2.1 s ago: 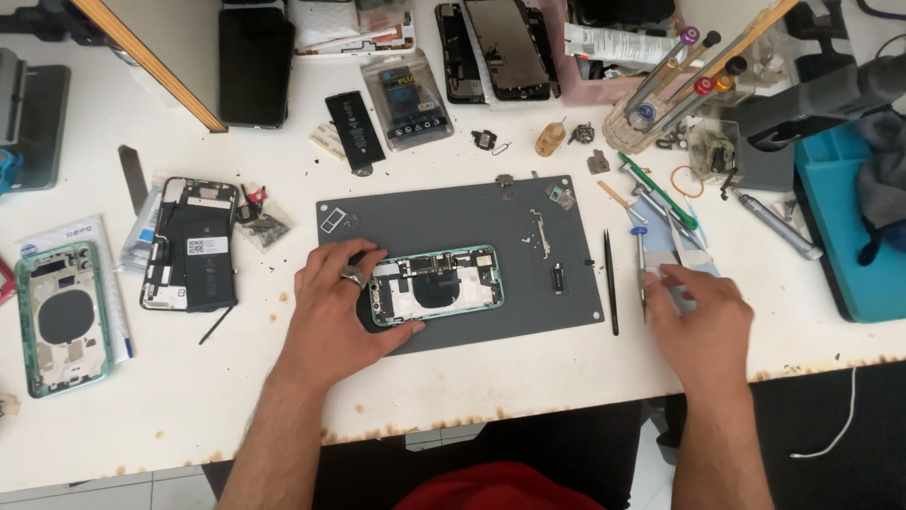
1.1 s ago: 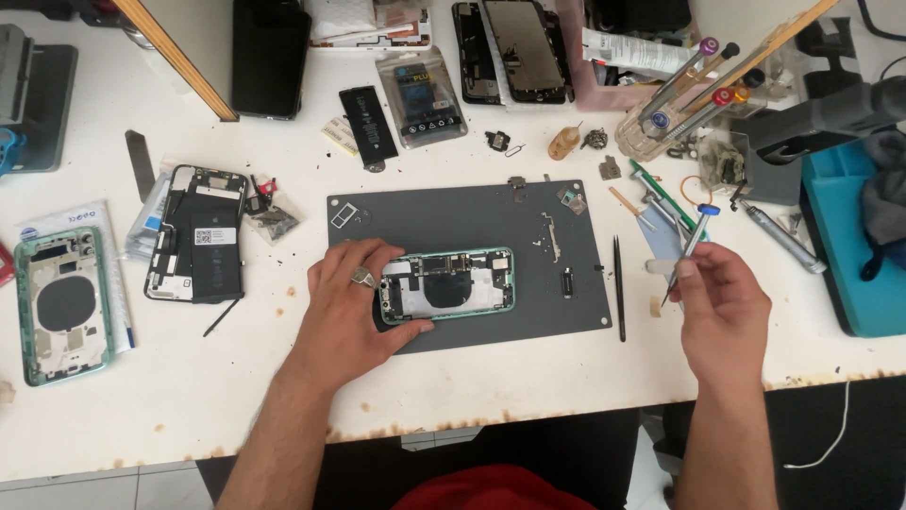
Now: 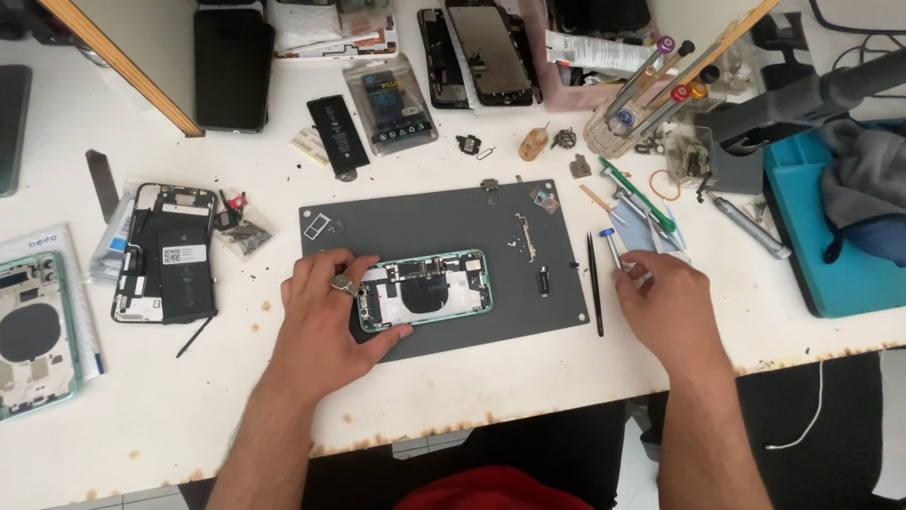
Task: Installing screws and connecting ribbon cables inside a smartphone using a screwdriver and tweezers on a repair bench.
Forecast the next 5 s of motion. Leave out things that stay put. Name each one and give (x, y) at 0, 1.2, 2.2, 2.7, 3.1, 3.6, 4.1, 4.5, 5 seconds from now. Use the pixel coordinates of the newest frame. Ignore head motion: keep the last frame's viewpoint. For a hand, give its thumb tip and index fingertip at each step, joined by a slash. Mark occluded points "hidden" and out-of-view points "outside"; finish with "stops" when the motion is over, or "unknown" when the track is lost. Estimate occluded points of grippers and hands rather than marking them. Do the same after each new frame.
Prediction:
silver precision screwdriver: (636, 200) (636, 200) (634, 194) (661, 169) (651, 182) (697, 159) (689, 115) (668, 112) (648, 96)
right hand: (620, 276)/(626, 261) (715, 136)/(751, 95) (639, 194)/(629, 182) (645, 173)/(643, 157) (637, 193)/(651, 169) (682, 167)/(690, 163) (670, 119)/(683, 104) (645, 115)/(658, 114) (659, 110)/(666, 112)

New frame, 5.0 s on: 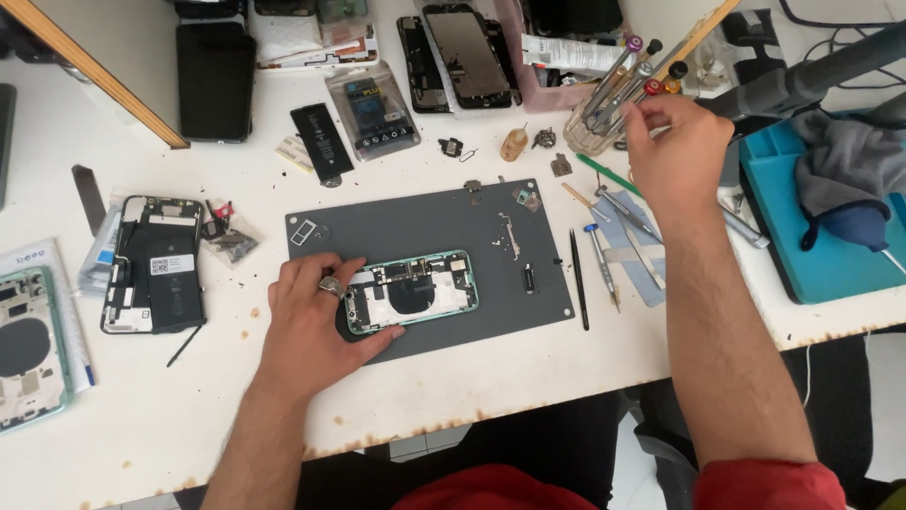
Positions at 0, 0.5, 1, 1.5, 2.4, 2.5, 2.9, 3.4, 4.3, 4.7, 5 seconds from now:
silver precision screwdriver: (630, 217) (638, 196) (520, 221) (491, 231) (464, 250) (463, 250) (460, 252) (454, 255) (462, 251) stops
right hand: (631, 108)/(637, 109) (630, 196)/(629, 179) (534, 228)/(534, 205) (491, 257)/(532, 201) (476, 268)/(490, 229) (473, 269)/(488, 229) (481, 265)/(490, 233) (481, 265)/(488, 227) (481, 266)/(494, 222) (484, 264)/(507, 215) (483, 265)/(505, 218)

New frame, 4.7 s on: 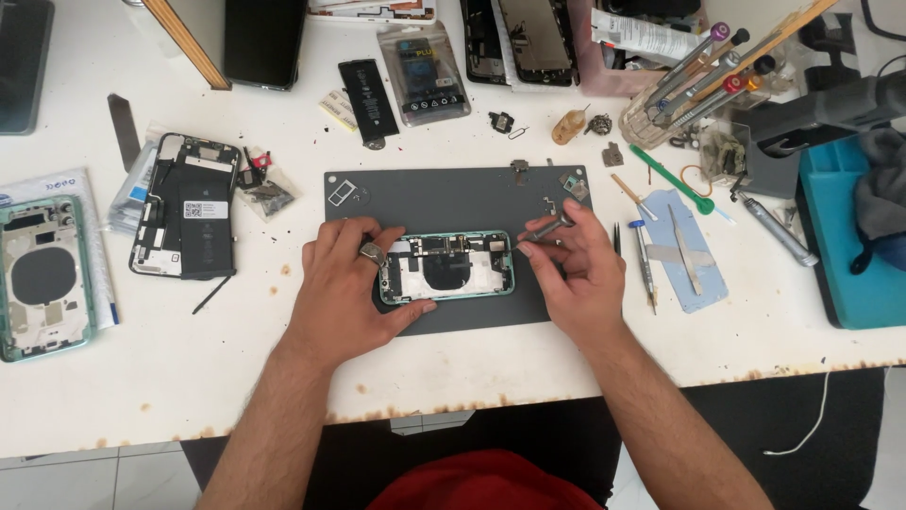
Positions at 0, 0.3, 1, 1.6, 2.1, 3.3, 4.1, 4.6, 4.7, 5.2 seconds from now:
silver precision screwdriver: (544, 229) (541, 230) (594, 184) (574, 174) (569, 178) (548, 241) (531, 256) (529, 257) (530, 256) (539, 251)
right hand: (529, 251)/(563, 202) (527, 252)/(560, 205) (579, 196)/(589, 167) (567, 182)/(563, 165) (567, 185)/(563, 168) (530, 262)/(574, 204) (523, 267)/(539, 229) (521, 269)/(529, 236) (525, 267)/(533, 233) (531, 269)/(552, 227)

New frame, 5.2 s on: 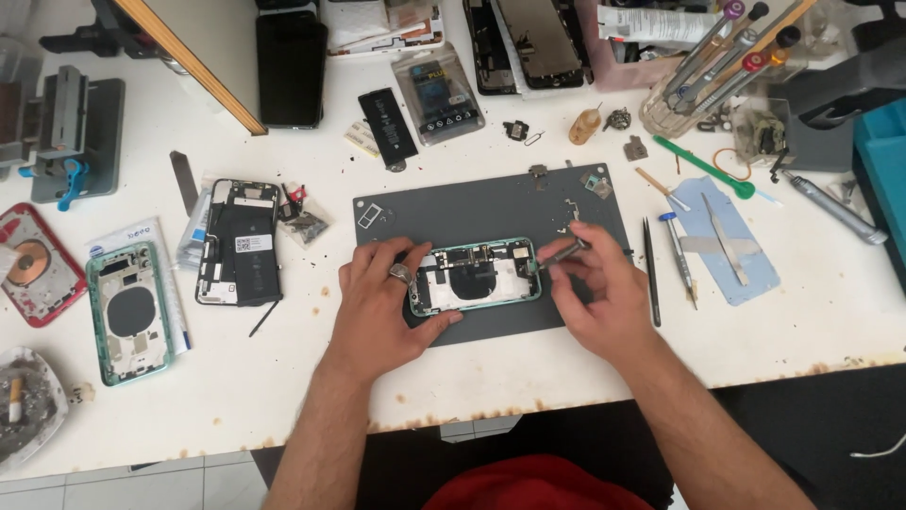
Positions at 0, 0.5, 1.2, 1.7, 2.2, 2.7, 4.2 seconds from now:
silver precision screwdriver: (561, 254) (557, 258) (563, 253) (593, 235) (583, 187) (573, 202) (571, 259)
right hand: (555, 272)/(570, 229) (552, 274)/(565, 234) (548, 273)/(573, 225) (564, 260)/(635, 192) (568, 203)/(570, 186) (560, 212)/(562, 196) (555, 280)/(604, 217)

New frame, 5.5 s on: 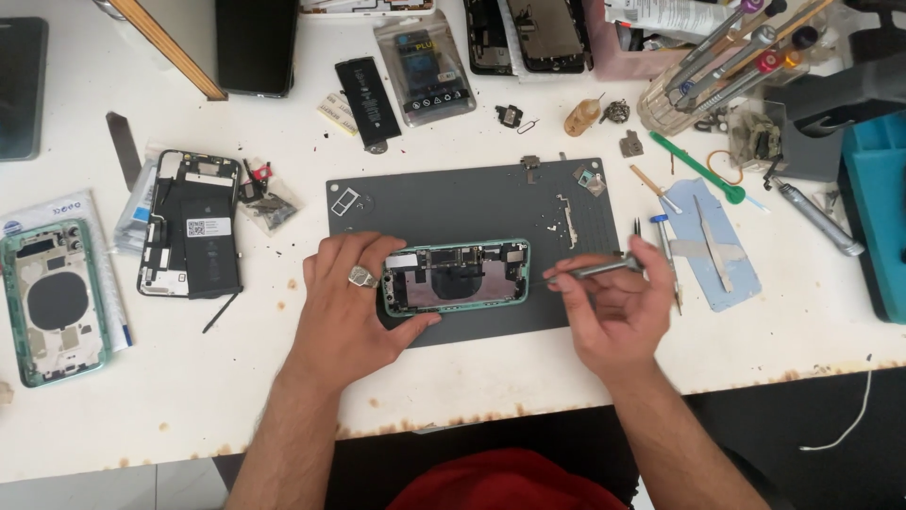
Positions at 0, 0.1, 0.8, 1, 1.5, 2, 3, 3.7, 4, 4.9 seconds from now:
silver precision screwdriver: (596, 268) (580, 271) (574, 268) (585, 266) (585, 271) (529, 294) (529, 291) (530, 286) (534, 283) (524, 296)
right hand: (563, 282)/(636, 235) (550, 286)/(607, 240) (549, 286)/(601, 237) (556, 280)/(617, 234) (559, 286)/(622, 233) (528, 300)/(519, 290) (524, 301)/(528, 310) (522, 302)/(529, 302) (524, 302)/(529, 295) (521, 306)/(535, 322)

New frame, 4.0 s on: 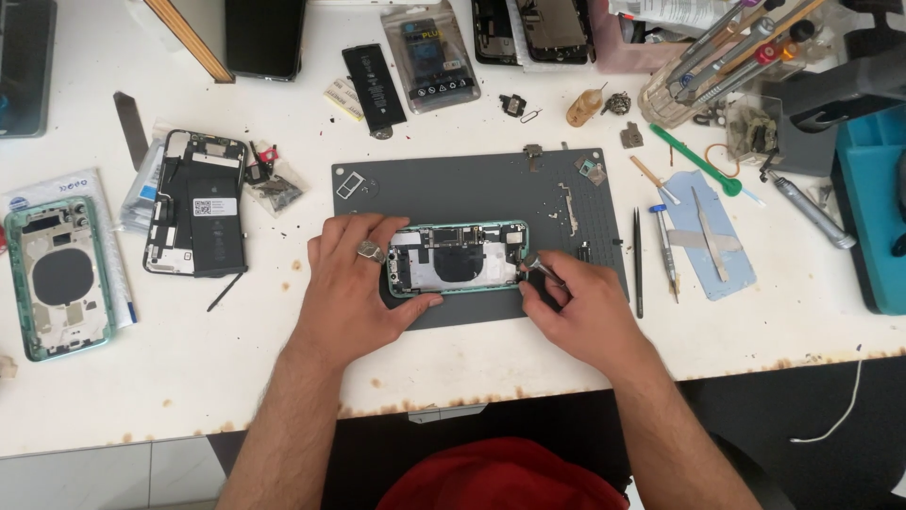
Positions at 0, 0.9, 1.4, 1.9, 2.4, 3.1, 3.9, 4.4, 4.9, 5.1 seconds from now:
silver precision screwdriver: (537, 268) (527, 280) (564, 257) (562, 256) (543, 259) (543, 256) (555, 259) (573, 256) (702, 235) (697, 249)
right hand: (526, 286)/(531, 280) (523, 290)/(536, 306) (549, 280)/(549, 287) (555, 276)/(541, 263) (536, 281)/(536, 287) (541, 289)/(530, 271) (543, 283)/(536, 276) (579, 270)/(552, 265) (698, 248)/(703, 231) (693, 260)/(694, 242)

